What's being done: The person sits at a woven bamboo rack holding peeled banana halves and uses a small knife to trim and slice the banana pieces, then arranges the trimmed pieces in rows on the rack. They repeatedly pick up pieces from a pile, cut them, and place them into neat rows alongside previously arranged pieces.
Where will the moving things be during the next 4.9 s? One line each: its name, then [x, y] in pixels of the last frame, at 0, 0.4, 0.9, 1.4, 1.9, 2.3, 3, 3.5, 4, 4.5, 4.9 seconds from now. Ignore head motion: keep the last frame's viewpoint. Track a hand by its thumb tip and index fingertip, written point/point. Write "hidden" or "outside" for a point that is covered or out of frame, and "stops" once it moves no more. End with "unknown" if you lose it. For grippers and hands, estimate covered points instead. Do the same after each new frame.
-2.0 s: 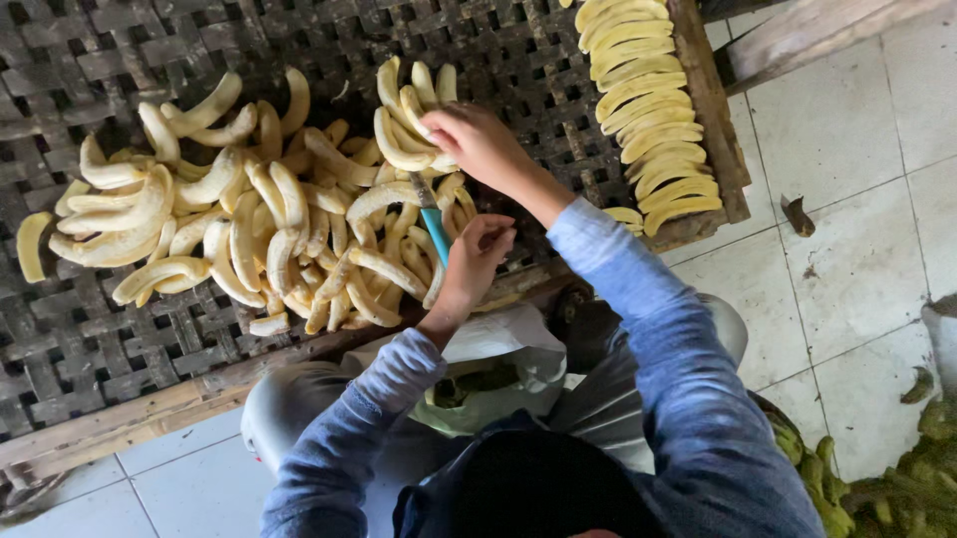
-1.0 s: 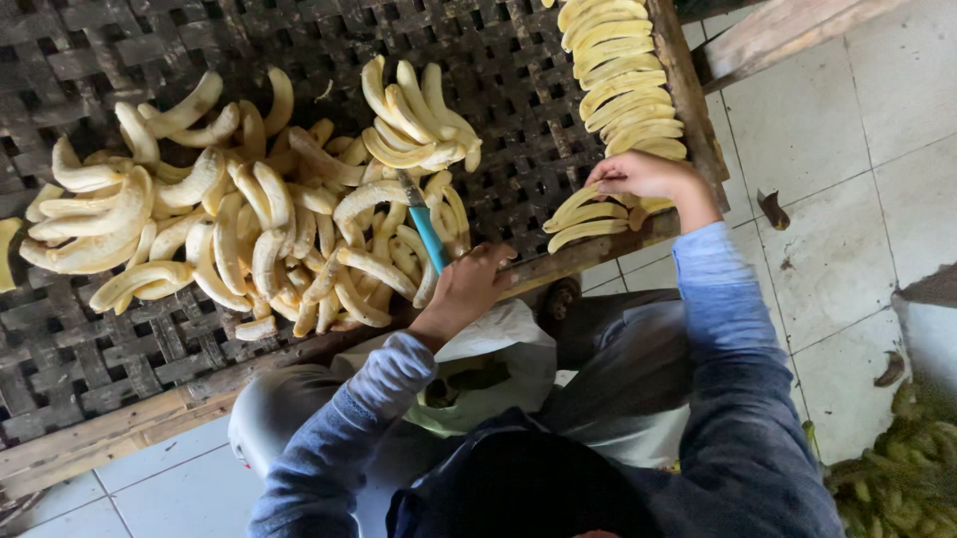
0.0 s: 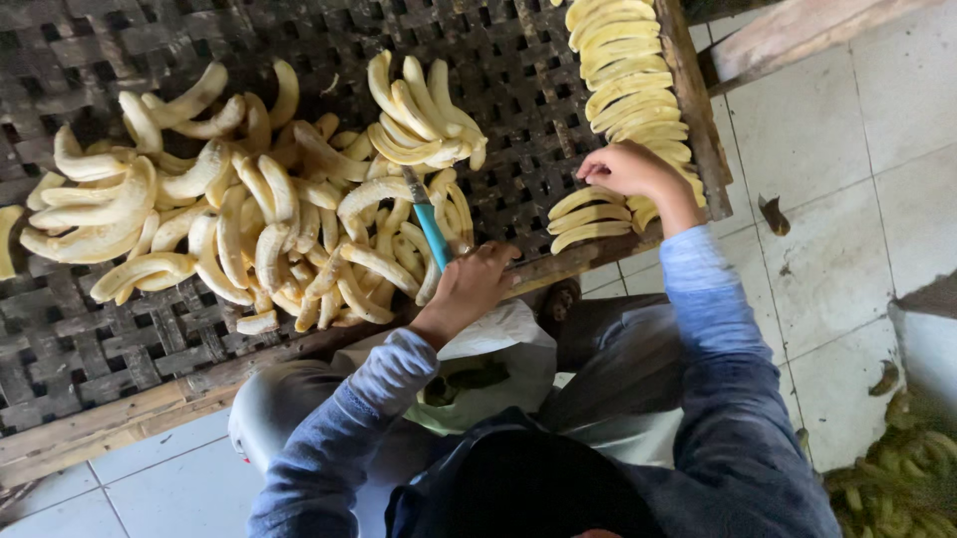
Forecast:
curved peeled banana slice: hidden [397, 112] [380, 125] [412, 166] [577, 174] [575, 180] hidden hidden [577, 180] stops
thin peeled banana slice: hidden hidden hidden hidden hidden hidden hidden [398, 144] [564, 153] [565, 167] [565, 166]
left hand: [517, 277]/[514, 253] [505, 275]/[502, 258] [499, 289]/[503, 281] [493, 282]/[499, 270] [500, 288]/[510, 273] [501, 294]/[515, 272] [505, 297]/[507, 281] [499, 283]/[504, 273] [497, 294]/[510, 275] [495, 291]/[515, 267] [495, 284]/[500, 274]
right hand: [580, 178]/[574, 172] [381, 126]/[397, 116] [349, 157]/[325, 97] [366, 146]/[367, 139] [592, 174]/[579, 158] [566, 174]/[560, 162] [441, 118]/[439, 100] [403, 141]/[376, 121] [561, 149]/[559, 149] [559, 162]/[546, 154] [392, 106]/[394, 88]

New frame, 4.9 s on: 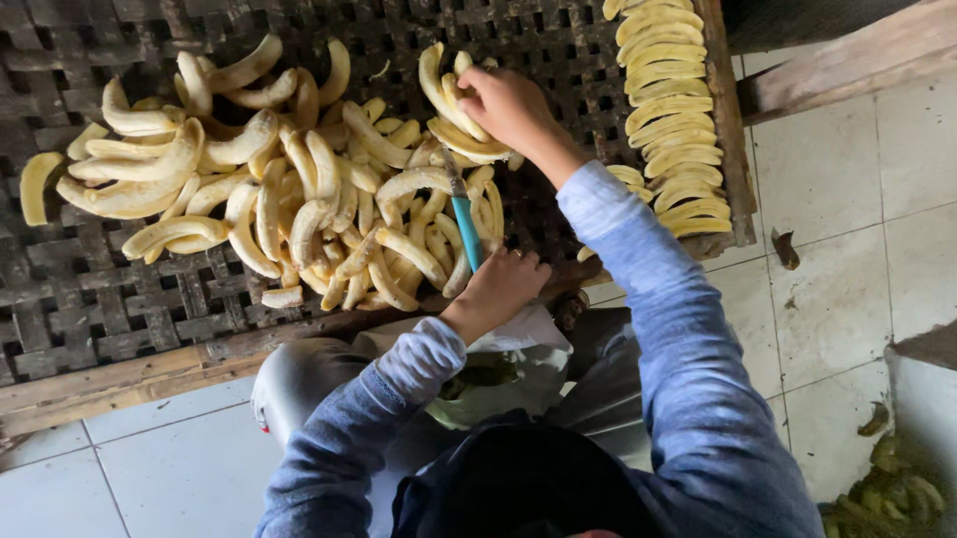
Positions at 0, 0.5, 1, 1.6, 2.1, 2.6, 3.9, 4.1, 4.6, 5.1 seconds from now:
yellow peeled banana slice: [464, 93] [488, 85] [612, 155] hidden hidden [606, 158] stops
pale peeled banana slice: hidden hidden hidden hidden [455, 91] [563, 122] [600, 141] stops
slender peeled banana slice: hidden hidden hidden hidden hidden hidden hidden hidden [483, 57] [522, 45]
left hand: [524, 284]/[530, 275] [522, 286]/[533, 273] [527, 291]/[549, 270] [522, 291]/[533, 277] [521, 290]/[528, 274] [521, 285]/[534, 268] [517, 286]/[527, 273] stops
right hand: [450, 97]/[454, 80] [494, 77]/[493, 79] [614, 152]/[607, 139] [518, 105]/[515, 92] [430, 110]/[431, 64] [556, 132]/[555, 119] [569, 111]/[564, 104] [499, 101]/[495, 91] [496, 92]/[463, 44] [514, 68]/[511, 68]

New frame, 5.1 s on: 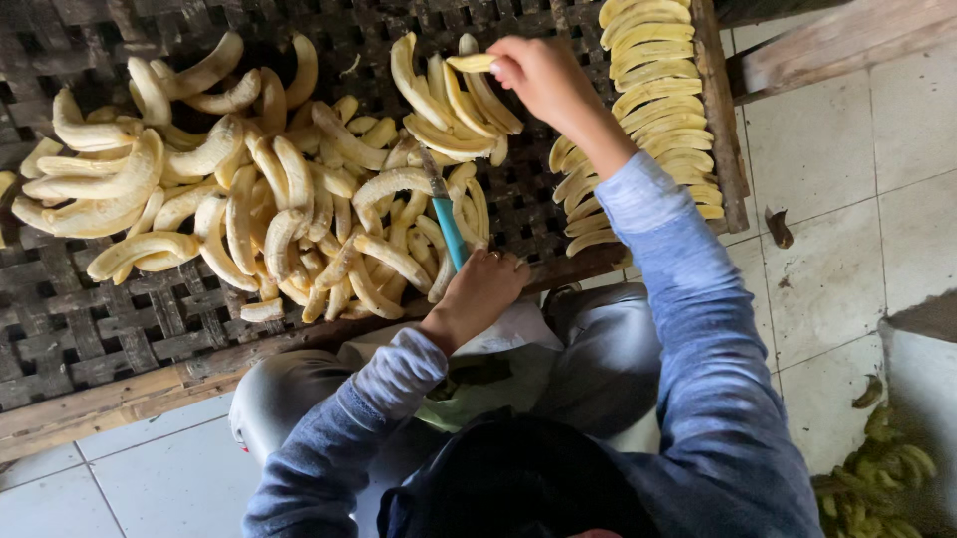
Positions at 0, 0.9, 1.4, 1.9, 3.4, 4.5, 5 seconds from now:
slender peeled banana slice: [473, 63] [570, 120] [556, 113] stops
long peeled banana slice: [487, 96] [487, 96] [470, 72] [513, 69] [487, 44] [548, 73] [548, 73]
flat peeled banana slice: hidden [462, 105] [462, 105] [462, 105] [462, 105] [460, 103] [462, 81]
right hand: [489, 61]/[486, 60] [588, 114]/[586, 99] [465, 94]/[458, 33] [492, 59]/[483, 47] [468, 27]/[469, 11] [434, 73]/[439, 44] [441, 58]/[444, 33]

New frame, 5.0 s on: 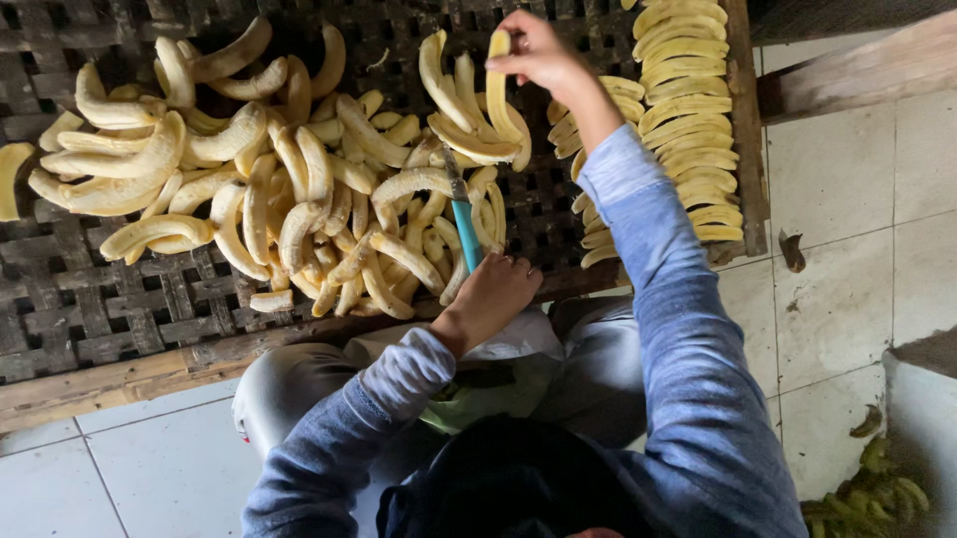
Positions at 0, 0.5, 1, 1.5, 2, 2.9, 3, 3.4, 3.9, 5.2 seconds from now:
flat peeled banana slice: [498, 87] [597, 66] [578, 61] stops
yellow peeled banana slice: [437, 81] [437, 81] [437, 81] [434, 57] [523, 38] [579, 48] [582, 46] [582, 44] [561, 26] [561, 26]
right hand: [474, 59]/[478, 34] [604, 53]/[599, 39] [548, 31]/[539, 25] [447, 77]/[418, 35] [527, 34]/[530, 23] [567, 28]/[563, 17] [591, 26]/[592, 5] [613, 39]/[610, 29] [497, 52]/[503, 28] [459, 36]/outside

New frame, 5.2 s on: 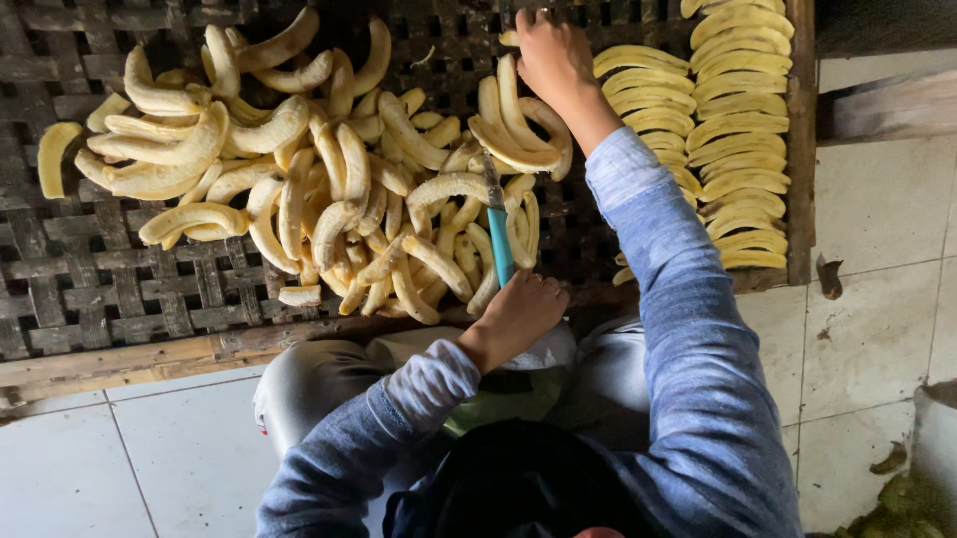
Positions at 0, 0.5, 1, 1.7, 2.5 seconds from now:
narrow peeled banana slice: [535, 57] [598, 47] [640, 36] [622, 39] [640, 37]
right hand: [510, 40]/outside outside [666, 6]/outside [643, 18]/[645, 19] [546, 90]/[541, 67]

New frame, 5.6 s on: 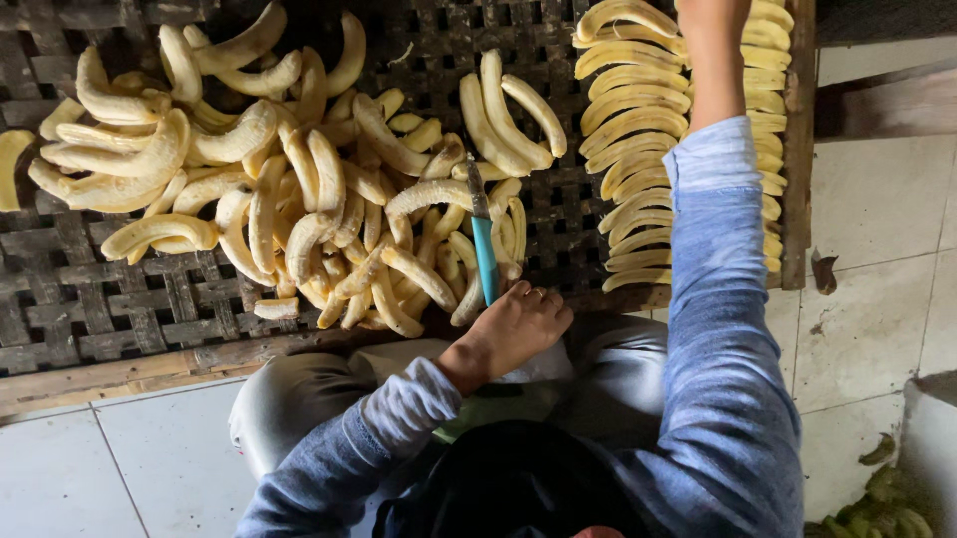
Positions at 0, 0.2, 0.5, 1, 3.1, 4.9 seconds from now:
thick peeled banana half: [484, 131] [484, 131] [478, 125] [489, 101] outside outside

